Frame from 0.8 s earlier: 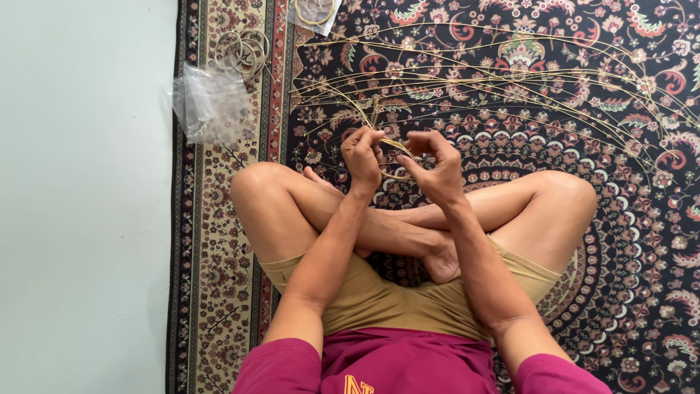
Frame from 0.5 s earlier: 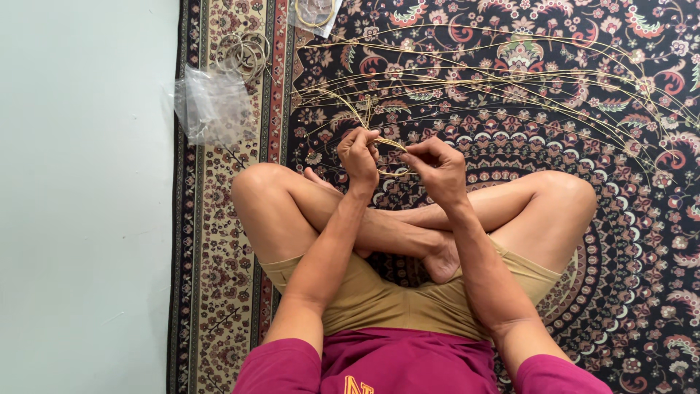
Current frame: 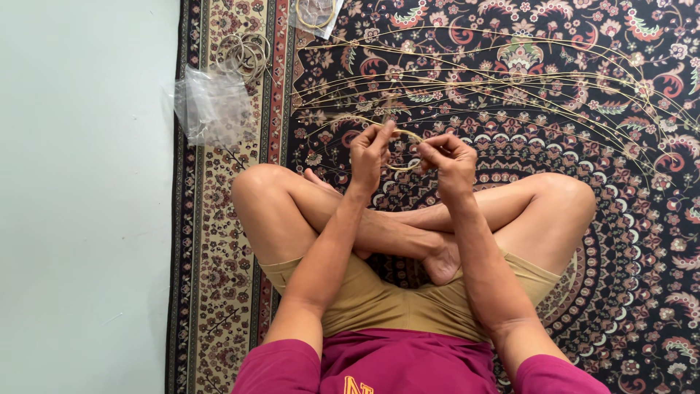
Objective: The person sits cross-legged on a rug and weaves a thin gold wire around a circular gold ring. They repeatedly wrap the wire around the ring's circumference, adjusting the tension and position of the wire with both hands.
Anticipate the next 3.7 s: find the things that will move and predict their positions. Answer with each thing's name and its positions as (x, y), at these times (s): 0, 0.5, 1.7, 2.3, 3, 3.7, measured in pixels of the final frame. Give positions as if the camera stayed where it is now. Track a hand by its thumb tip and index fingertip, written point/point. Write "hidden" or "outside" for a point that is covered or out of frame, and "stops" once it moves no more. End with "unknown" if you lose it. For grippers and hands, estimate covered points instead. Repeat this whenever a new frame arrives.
right hand: (420, 144)/(421, 141) (424, 140)/(426, 141) (428, 133)/(431, 137) (421, 145)/(429, 139) (413, 140)/(419, 136) (425, 142)/(430, 142)

